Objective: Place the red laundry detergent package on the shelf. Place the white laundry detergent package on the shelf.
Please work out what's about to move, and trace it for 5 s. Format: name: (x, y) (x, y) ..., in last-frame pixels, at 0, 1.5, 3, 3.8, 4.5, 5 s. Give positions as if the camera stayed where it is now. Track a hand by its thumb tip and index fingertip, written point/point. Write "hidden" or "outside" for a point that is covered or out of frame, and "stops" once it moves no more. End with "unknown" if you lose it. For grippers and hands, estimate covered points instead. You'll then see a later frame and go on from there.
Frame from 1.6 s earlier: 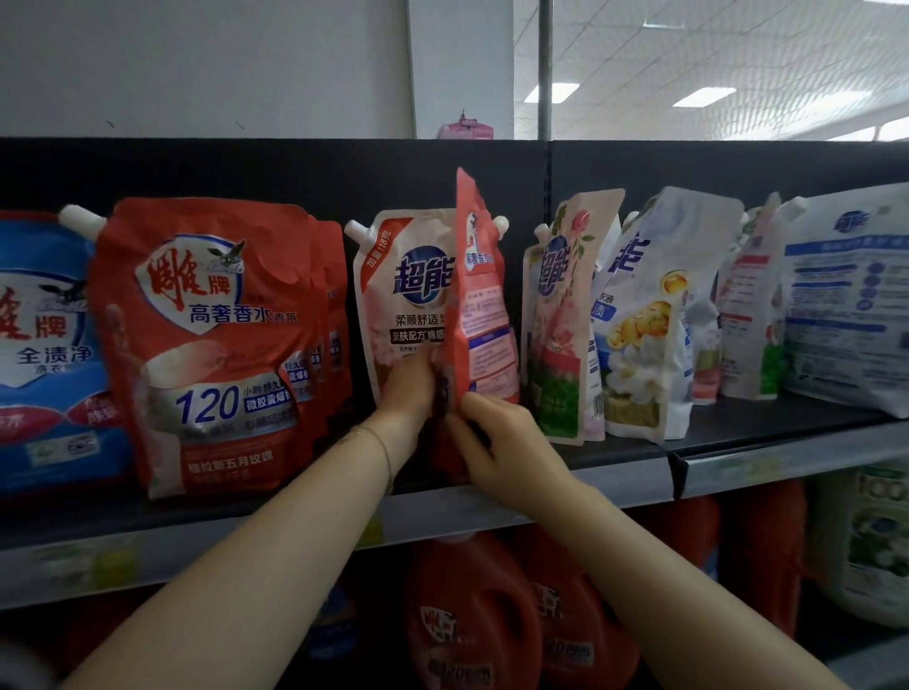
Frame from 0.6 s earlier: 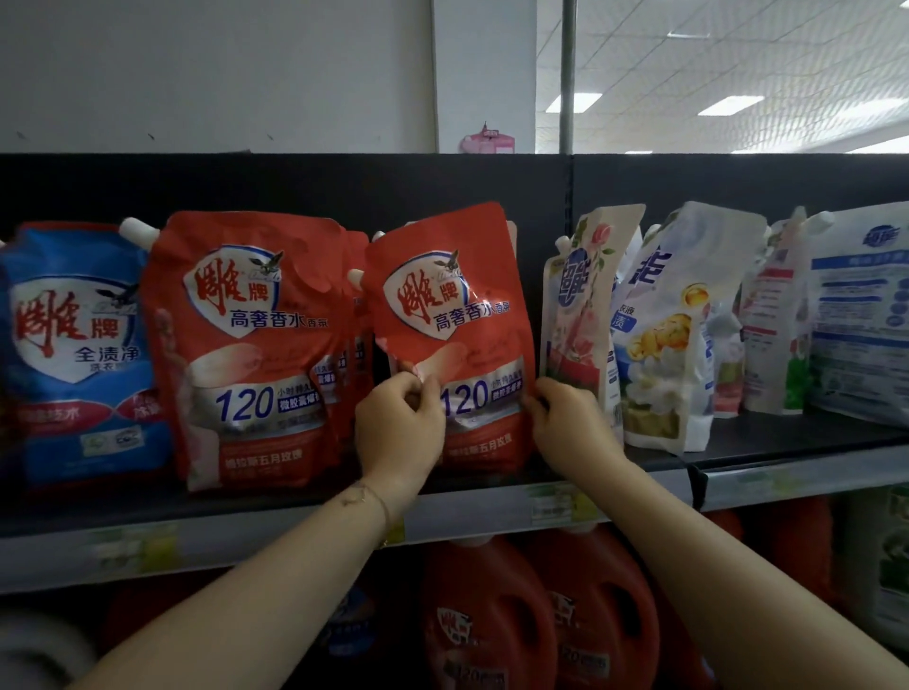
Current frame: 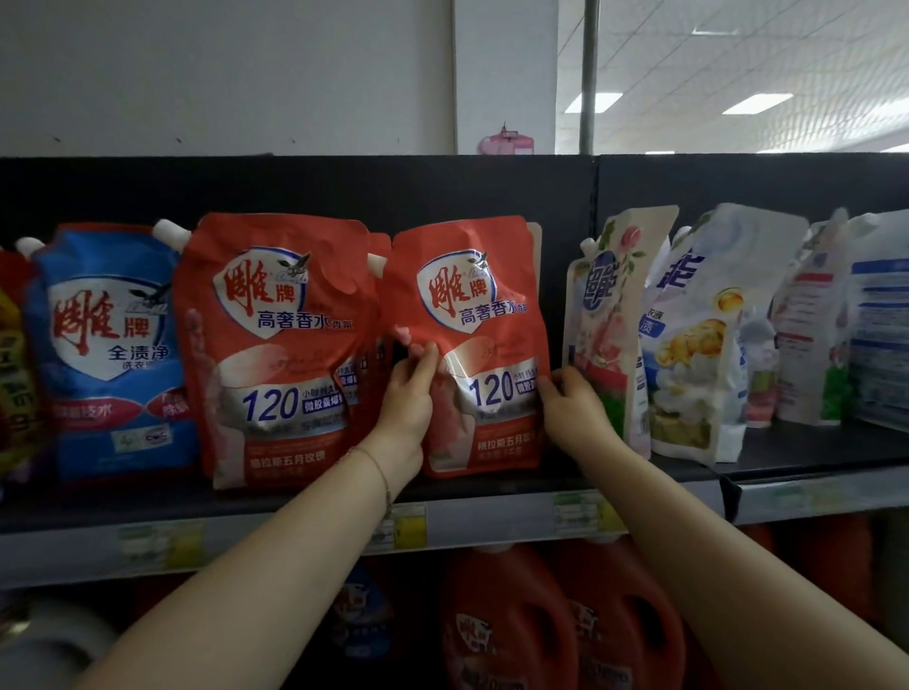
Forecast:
red detergent pouch: (466, 346) (305, 326) (295, 351) stops
left hand: (437, 343)/(442, 348) (243, 313)/(215, 326) (332, 440)/(324, 434) (639, 413)/(587, 370) (629, 400)/(593, 361) (593, 382)/(592, 316)
right hand: (542, 369)/(537, 378) (274, 419)/(345, 369) (353, 438)/(388, 421) (654, 417)/(685, 426) (660, 377)/(709, 400) (661, 382)/(720, 403)

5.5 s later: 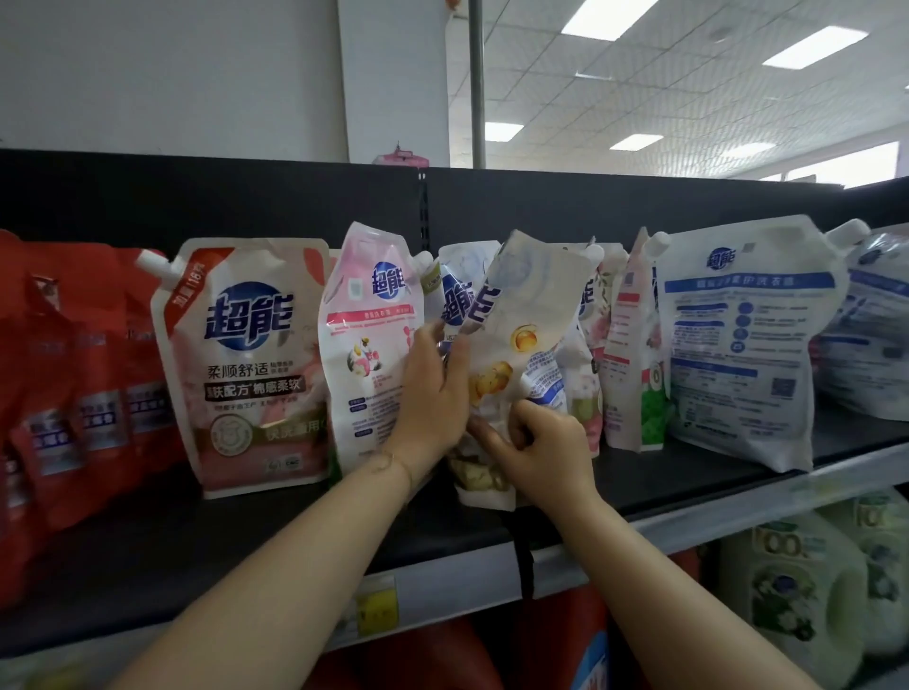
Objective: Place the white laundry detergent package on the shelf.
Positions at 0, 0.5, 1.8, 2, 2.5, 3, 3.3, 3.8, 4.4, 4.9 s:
white, blue and gold detergent pouch: (518, 363) (519, 364) (510, 361) (508, 360) (496, 353) (473, 356) stops
white and pink detergent pouch: (585, 384) (585, 384) (585, 384) (585, 384) (585, 384) (585, 384) (560, 343) (561, 339) (597, 327) (577, 333)
left hand: (464, 334)/(457, 319) (458, 356)/(461, 378) (460, 344)/(466, 352) (461, 349)/(472, 352) (477, 355)/(462, 363) (499, 383)/(423, 354) (490, 385)/(415, 351) (491, 383)/(415, 350) (490, 384)/(413, 347) (499, 386)/(418, 342)
right hand: (472, 421)/(520, 447) (474, 416)/(537, 408) (471, 426)/(552, 358) (474, 427)/(516, 363) (491, 415)/(527, 347) (490, 415)/(501, 342) (551, 381)/(551, 352) (582, 392)/(551, 327) (604, 378)/(592, 326) (557, 397)/(553, 345)

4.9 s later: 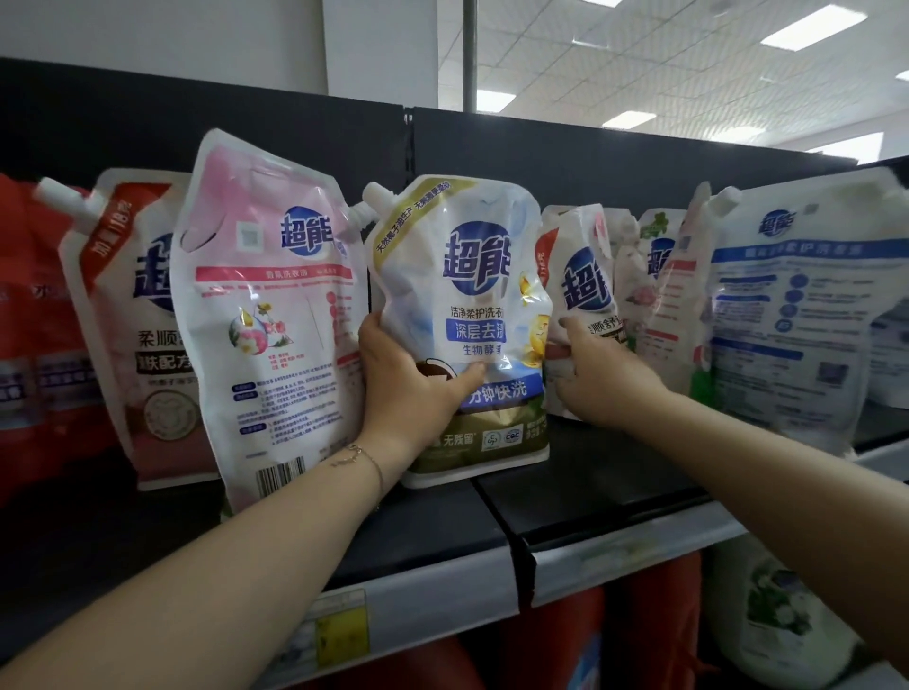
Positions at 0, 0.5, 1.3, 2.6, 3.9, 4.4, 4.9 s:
white and green rose-print detergent pouch: (273, 320) (273, 320) (273, 320) (395, 335) (413, 342) (500, 328) (546, 332)
white, blue and gold detergent pouch: (462, 327) (461, 323) (459, 311) (466, 414) stops
left hand: (494, 363)/(400, 310) (441, 329)/(398, 309) (453, 374)/(429, 328) (375, 411)/(387, 423) (403, 450)/(375, 402) (516, 429)/(482, 385) (587, 411)/(563, 373)
right hand: (557, 378)/(554, 319) (439, 462)/(455, 317) (438, 417)/(436, 310) (417, 443)/(428, 392) (454, 438)/(484, 419) (557, 410)/(568, 372) (648, 424)/(658, 412)

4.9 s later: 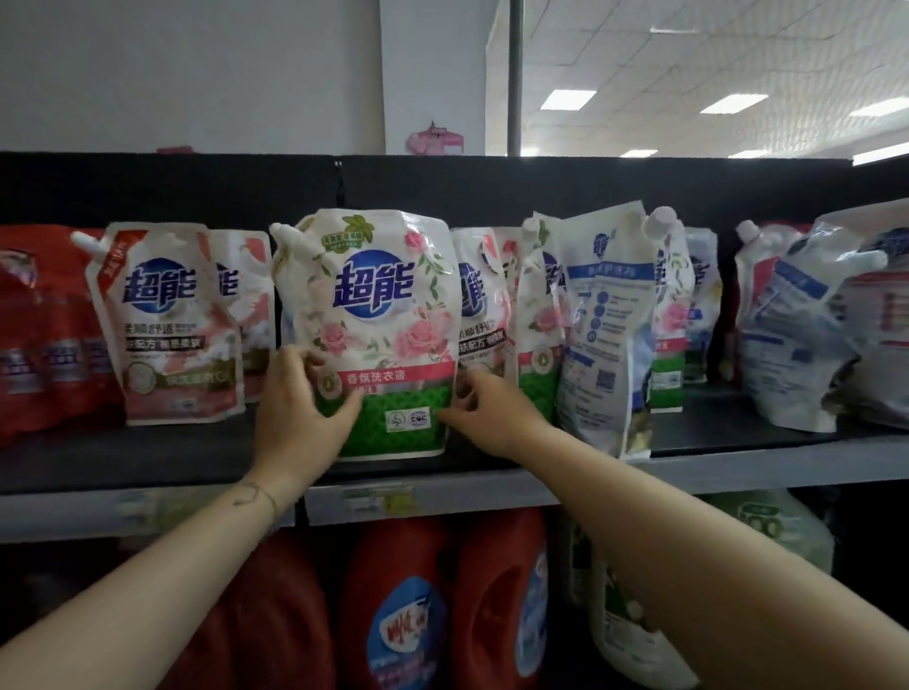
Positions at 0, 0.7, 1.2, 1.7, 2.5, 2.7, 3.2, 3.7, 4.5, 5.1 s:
white detergent pouch with blue text: (608, 327) (615, 299) (741, 323) (793, 321) (768, 313) (771, 313) (765, 322) stops
white and green rose-print detergent pouch: (537, 320) (537, 320) (537, 320) (537, 320) (541, 323) (541, 323) (542, 323) (546, 324) (572, 323) (573, 323)
left hand: (365, 392)/(324, 362) (586, 351)/(588, 359) (654, 351)/(668, 371) (683, 364)/(670, 371) (531, 358)/(515, 348) (534, 359)/(508, 344) (546, 363)/(520, 346) (522, 354)/(521, 350) (551, 361)/(570, 356) (498, 346)/(434, 347)
right hand: (435, 408)/(452, 401) (570, 413)/(555, 369) (634, 403)/(638, 371) (684, 401)/(678, 369) (679, 409)/(670, 403) (674, 411)/(644, 396) (589, 391)/(585, 348) (549, 350)/(570, 338) (553, 356)/(612, 332) (566, 348)/(617, 330)

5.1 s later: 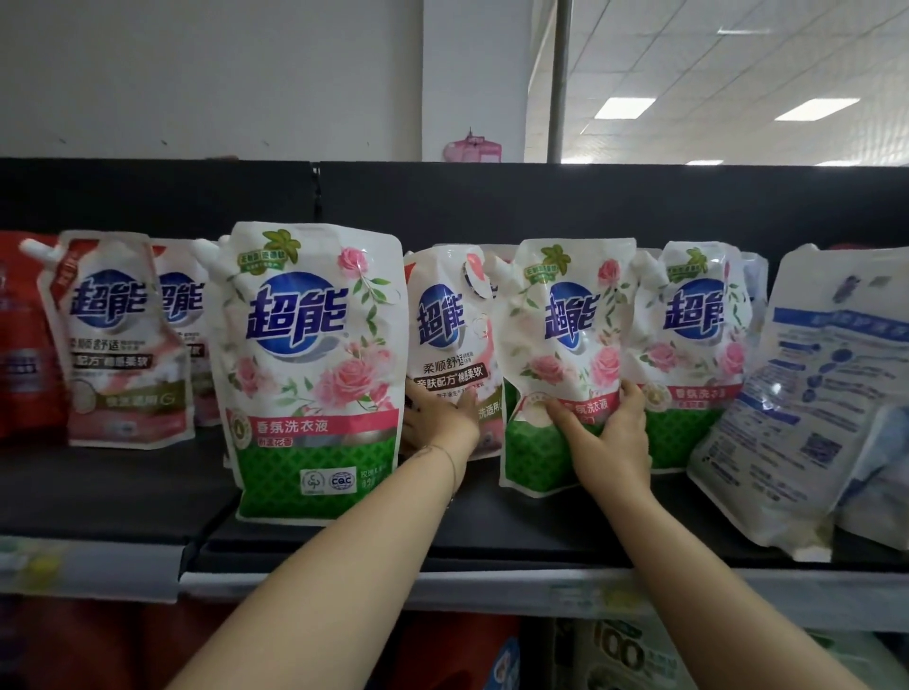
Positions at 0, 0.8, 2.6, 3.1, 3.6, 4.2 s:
white and green rose-print detergent pouch: (565, 364) (562, 365) (485, 360) (480, 354) (504, 342) (504, 342)
left hand: (471, 386)/(400, 381) (505, 384)/(424, 328) (473, 452)/(440, 329) (460, 446)/(439, 350) (451, 426)/(457, 385) (240, 373)/(230, 375)
right hand: (546, 397)/(620, 376) (546, 395)/(624, 375) (479, 466)/(535, 334) (466, 457)/(513, 338) (453, 401)/(452, 406) (390, 391)/(384, 406)

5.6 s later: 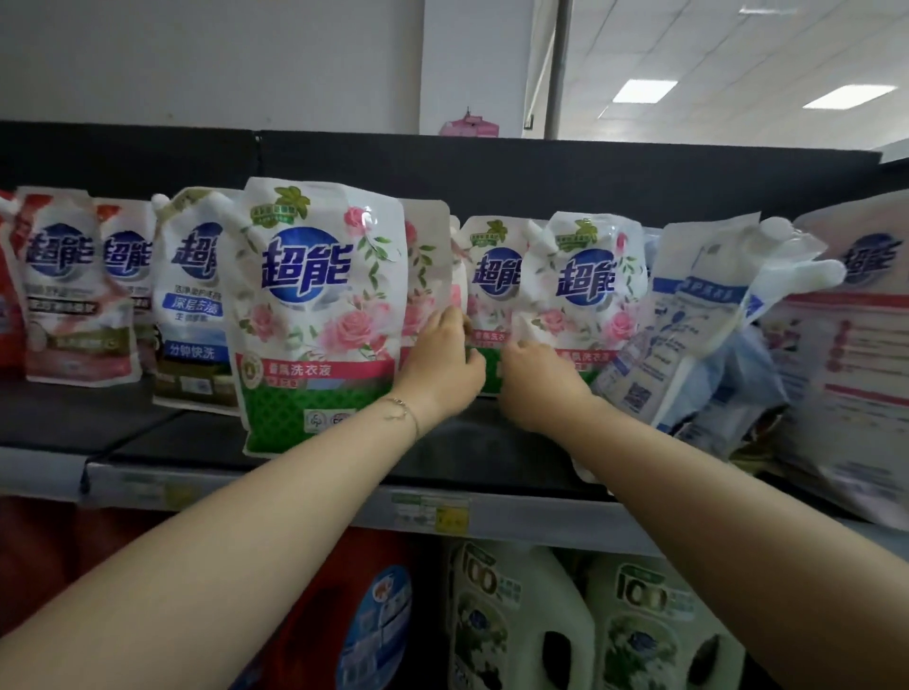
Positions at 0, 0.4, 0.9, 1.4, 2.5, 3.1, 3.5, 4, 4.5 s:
white and green rose-print detergent pouch: (315, 316) (315, 316) (315, 316) (315, 316) (315, 316) (323, 321) (470, 326) (506, 323) (506, 314)
white and green rose-print detergent pouch: (582, 306) (577, 310) (528, 318) (522, 314) (515, 311) (515, 311) (515, 311) hidden hidden
left hand: (474, 345)/(473, 328) (522, 329)/(524, 330) (467, 333)/(464, 326) (513, 363)/(468, 316) (485, 376)/(490, 363) (267, 342)/(240, 344) (434, 362)/(403, 348) (507, 446)/(483, 304) (500, 416)/(474, 298)
right hand: (502, 384)/(502, 356) (541, 403)/(542, 375) (595, 406)/(592, 402) (519, 359)/(580, 316) (479, 360)/(478, 354) (388, 347)/(385, 356) (545, 345)/(542, 361) (494, 436)/(518, 304) (497, 412)/(519, 297)

